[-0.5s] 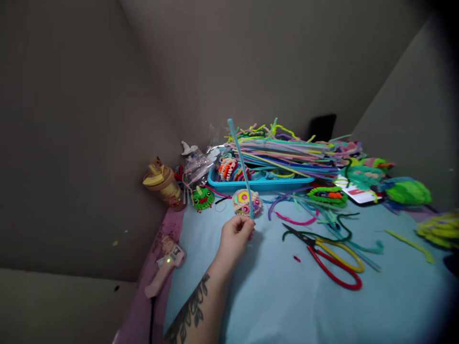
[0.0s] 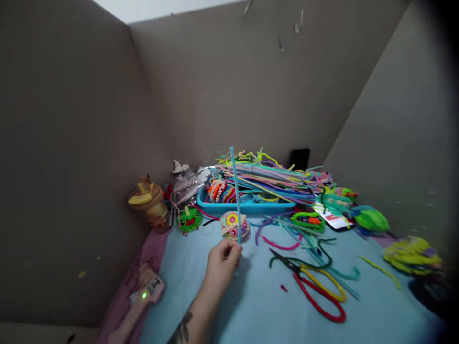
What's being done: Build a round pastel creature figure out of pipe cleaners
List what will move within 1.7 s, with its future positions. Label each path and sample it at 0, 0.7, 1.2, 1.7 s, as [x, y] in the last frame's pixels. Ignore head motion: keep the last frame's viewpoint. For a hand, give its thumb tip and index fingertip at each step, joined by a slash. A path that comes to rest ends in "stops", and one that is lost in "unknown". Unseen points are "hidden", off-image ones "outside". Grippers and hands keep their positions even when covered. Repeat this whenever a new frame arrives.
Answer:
light blue pipe cleaner: [237, 195] [233, 198] [263, 211] [265, 213]
left hand: [242, 247]/[240, 256] [249, 246]/[246, 260] [263, 258]/[258, 276] [265, 259]/[264, 276]

